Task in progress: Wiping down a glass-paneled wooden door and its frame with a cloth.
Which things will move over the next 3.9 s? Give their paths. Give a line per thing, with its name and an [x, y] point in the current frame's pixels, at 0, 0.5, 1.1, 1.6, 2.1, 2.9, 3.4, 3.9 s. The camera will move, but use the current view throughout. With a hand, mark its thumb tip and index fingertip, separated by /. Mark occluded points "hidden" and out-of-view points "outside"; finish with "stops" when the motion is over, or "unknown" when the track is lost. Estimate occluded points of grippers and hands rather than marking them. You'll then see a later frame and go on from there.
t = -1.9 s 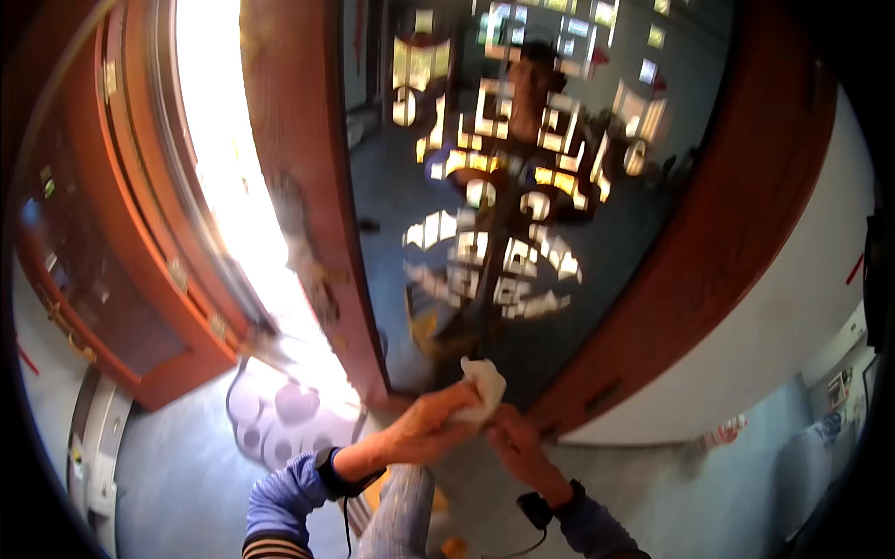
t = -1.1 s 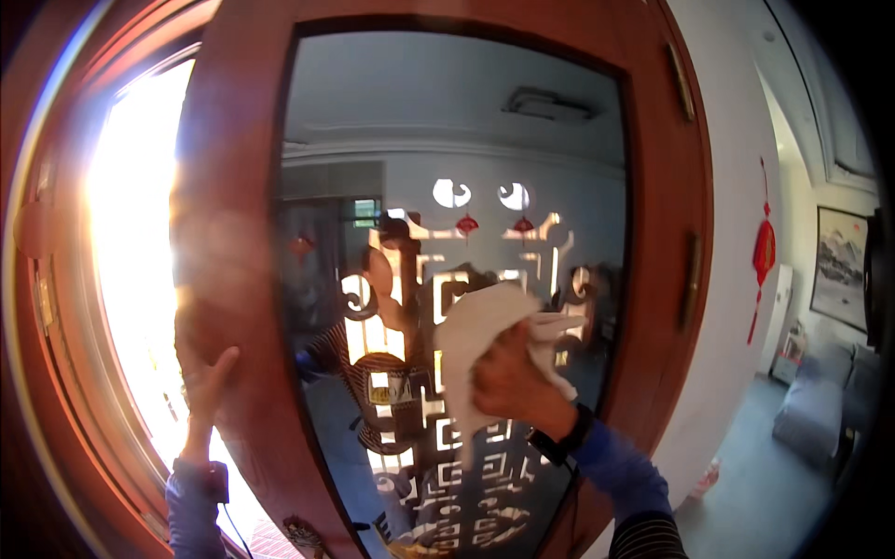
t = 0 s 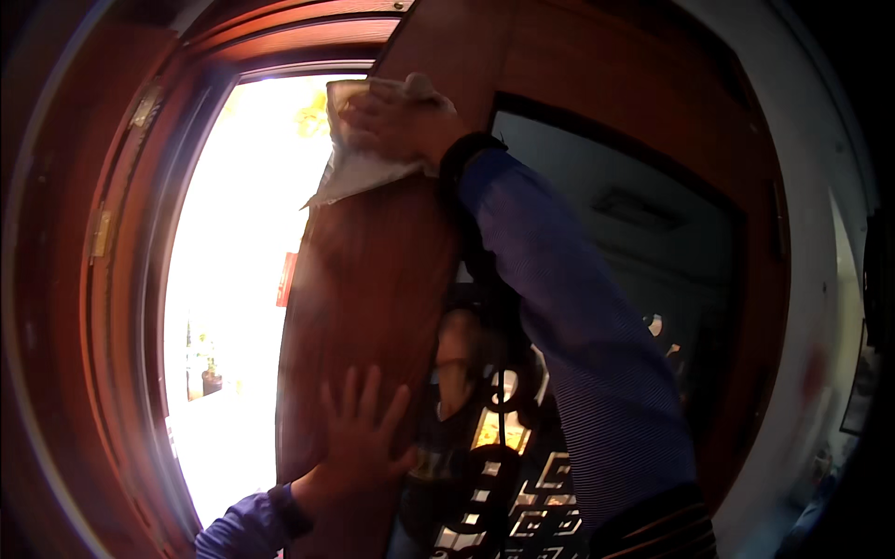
white cleaning cloth: [375, 137] [599, 105] [669, 164] [727, 215] [720, 406] [712, 433] [728, 274] [663, 208]
left hand: [411, 452]/[394, 392] [388, 453]/[365, 389] [393, 448]/[374, 386] [379, 438]/[358, 379] [390, 427]/[380, 375] [384, 426]/[375, 376] [367, 434]/[368, 378] [378, 444]/[374, 385]
right hand: [371, 132]/[361, 116] [626, 110]/[614, 87] [664, 168]/[662, 146] [719, 206]/[727, 179] [702, 405]/[729, 375] [688, 444]/[695, 429] [704, 262]/[718, 234] [622, 177]/[653, 167]

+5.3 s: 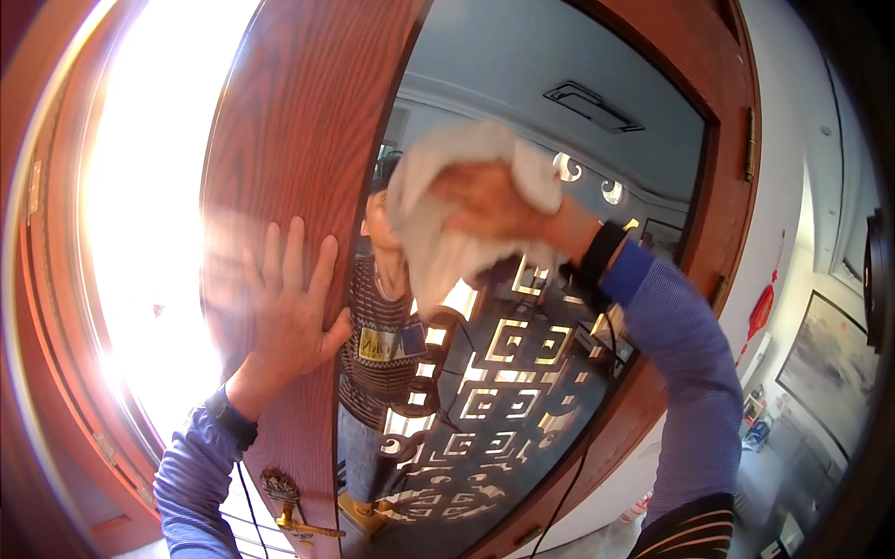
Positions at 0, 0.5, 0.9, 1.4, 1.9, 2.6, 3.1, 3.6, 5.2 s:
white cleaning cloth: [464, 200] [536, 47] [538, 245] [578, 172] [601, 96] [599, 158] [541, 338] [629, 203] [584, 349]
right hand: [450, 222]/[428, 185] [526, 45]/[517, 23] [486, 287]/[479, 240] [580, 154]/[590, 107] [615, 56]/[624, 26] [597, 163]/[616, 125] [545, 358]/[567, 322] [623, 202]/[657, 183] [578, 356]/[597, 339]

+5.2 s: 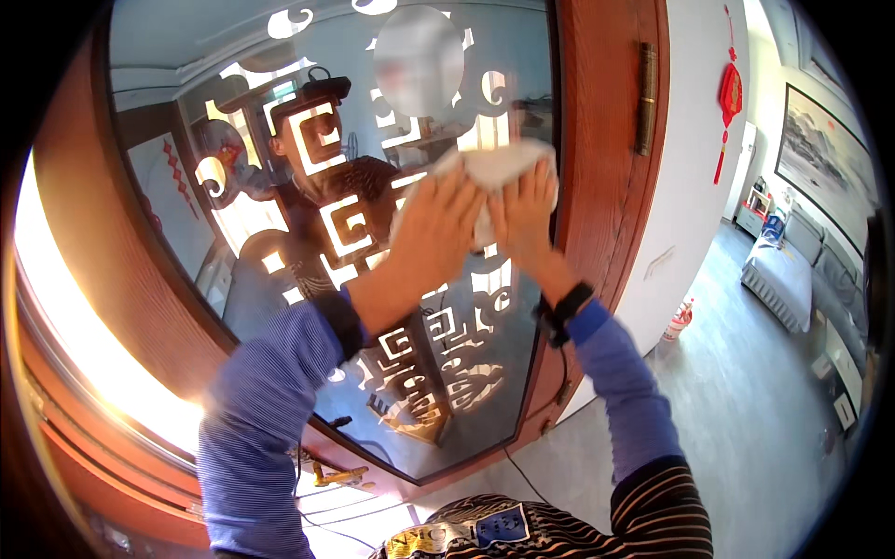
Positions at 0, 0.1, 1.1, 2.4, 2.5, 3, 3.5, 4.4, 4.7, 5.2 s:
white cleaning cloth: [487, 184] [478, 251] [275, 113] [233, 314] [233, 325] [329, 355] [370, 353] [461, 278] [415, 233] [401, 273]
left hand: [468, 232]/[478, 183] [457, 299]/[461, 253] [286, 139]/[247, 82] [262, 316]/[224, 282] [285, 353]/[259, 323] [348, 418]/[334, 394] [374, 423]/[364, 391] [458, 286]/[426, 271] [388, 215]/[356, 180] [390, 282]/[357, 265]
right hand: [490, 194]/[506, 165] [475, 269]/[490, 240] [281, 83]/[283, 35] [212, 274]/[183, 239] [239, 302]/[209, 270] [323, 379]/[307, 363] [375, 376]/[361, 363] [470, 282]/[473, 250] [401, 209]/[403, 156] [417, 273]/[412, 247]

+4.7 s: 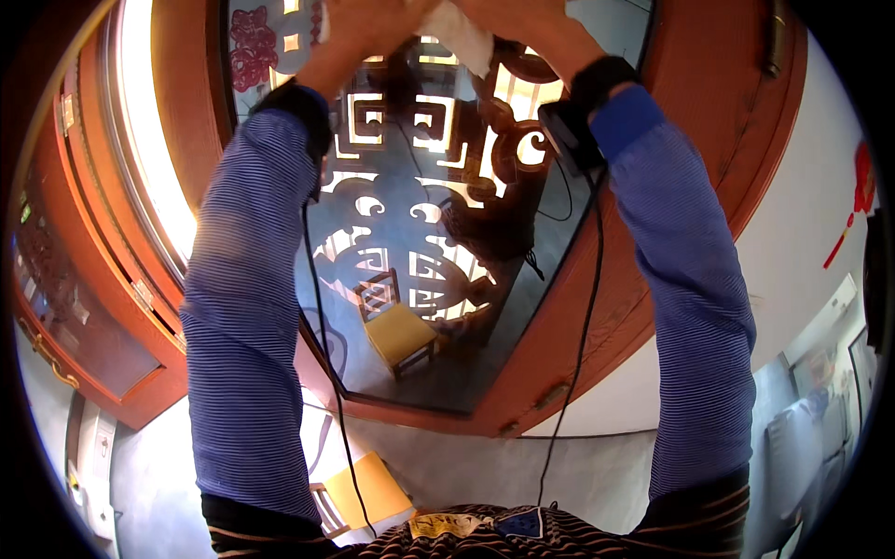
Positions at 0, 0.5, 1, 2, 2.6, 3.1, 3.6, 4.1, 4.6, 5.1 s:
white cleaning cloth: [454, 25] [420, 64] [566, 221] hidden [603, 310] [703, 185] [665, 239] [628, 283] [603, 219] [559, 296]
left hand: outside [404, 74]/[376, 36] [551, 257]/[546, 216] [670, 49]/[668, 21] [587, 328]/[595, 308] [695, 202]/[705, 173] [716, 138]/[725, 103] [613, 301]/[614, 280] [597, 243]/[575, 216] [564, 310]/[555, 294]
right hand: outside [437, 71]/[443, 34] [562, 248]/[592, 223] [668, 65]/[690, 32] [601, 323]/[615, 306] [699, 194]/[718, 166] [732, 128]/[755, 107] [632, 292]/[648, 272] [598, 233]/[616, 206] [567, 302]/[561, 284]

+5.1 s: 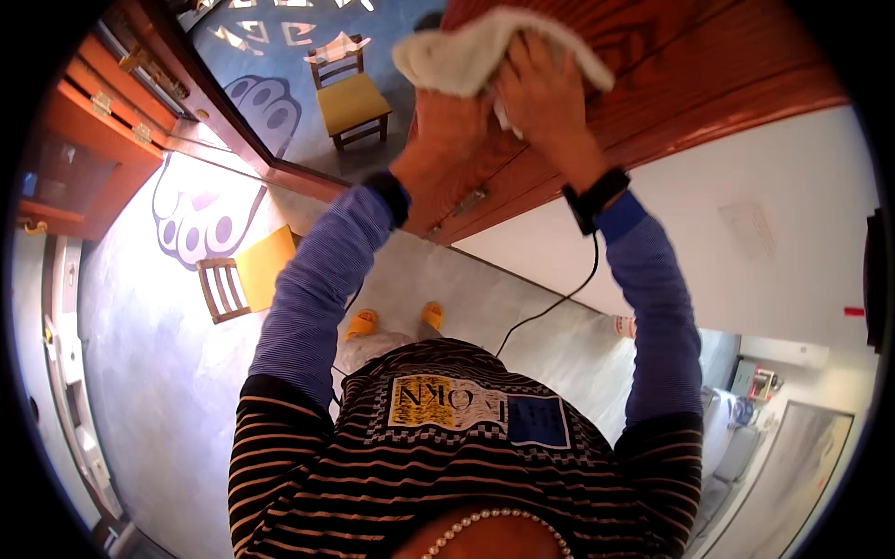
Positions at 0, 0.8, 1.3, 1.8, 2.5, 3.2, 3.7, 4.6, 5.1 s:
white cleaning cloth: [489, 59] [474, 35] outside outside [310, 114] [271, 329] [267, 522] [209, 475] [263, 410]
left hand: [492, 81]/[478, 49] [475, 81]/[455, 40] [370, 7]/outside [274, 8]/[235, 7] [321, 133]/[321, 132] [283, 423]/[284, 413] [277, 537]/[271, 529] [240, 495]/[234, 492] [234, 416]/[227, 399]
right hand: [503, 76]/[501, 47] [459, 41]/[481, 3] outside outside [290, 111]/[280, 105] [267, 333]/[271, 332] [254, 526]/[251, 529] [217, 456]/[212, 464] [258, 414]/[252, 381]

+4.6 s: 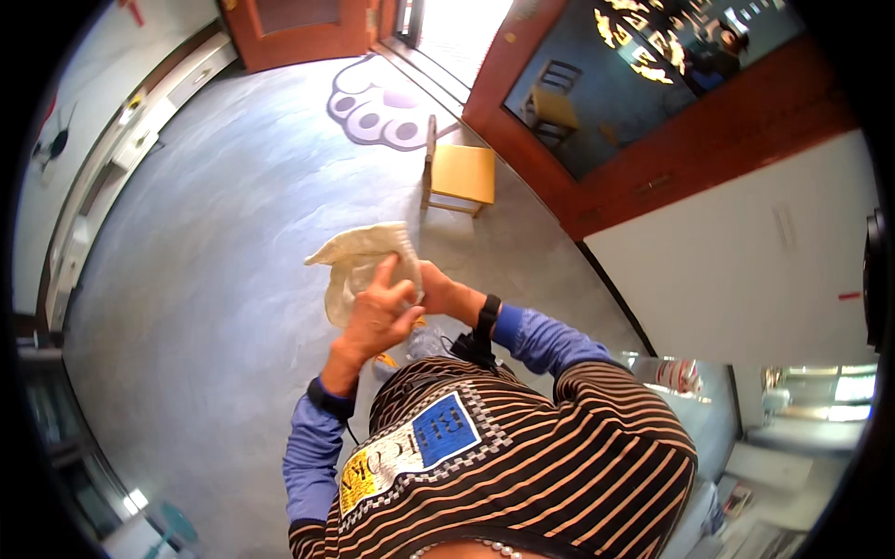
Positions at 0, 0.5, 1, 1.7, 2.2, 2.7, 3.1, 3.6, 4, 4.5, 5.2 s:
white cleaning cloth: [366, 266] [509, 226] [633, 142] [673, 77] [546, 117] [616, 116] [633, 96] [620, 109] [680, 122] [734, 98] [605, 112]
small wooden chair with yellow seat: [456, 172] [456, 172] [456, 172] [453, 166] [443, 185] [402, 229] [401, 233] [465, 104] stops
left hand: [410, 302]/[408, 292] [468, 217]/[467, 201] [541, 196]/[540, 192] [415, 175]/[398, 169] [394, 195]/[390, 200] [359, 264]/[358, 266] [362, 261]/[341, 266] [505, 124]/[499, 122] [515, 34]/[507, 32] outside [595, 133]/[605, 111]
right hand: [398, 251]/[372, 262] [507, 225]/[503, 202] [638, 157]/[652, 144] [669, 99]/[674, 96] [547, 127]/[538, 112] [622, 122]/[612, 110] [631, 100]/[631, 88] [619, 116]/[614, 109] [681, 126]/[683, 118] [728, 69]/[738, 64] [596, 113]/[595, 108]

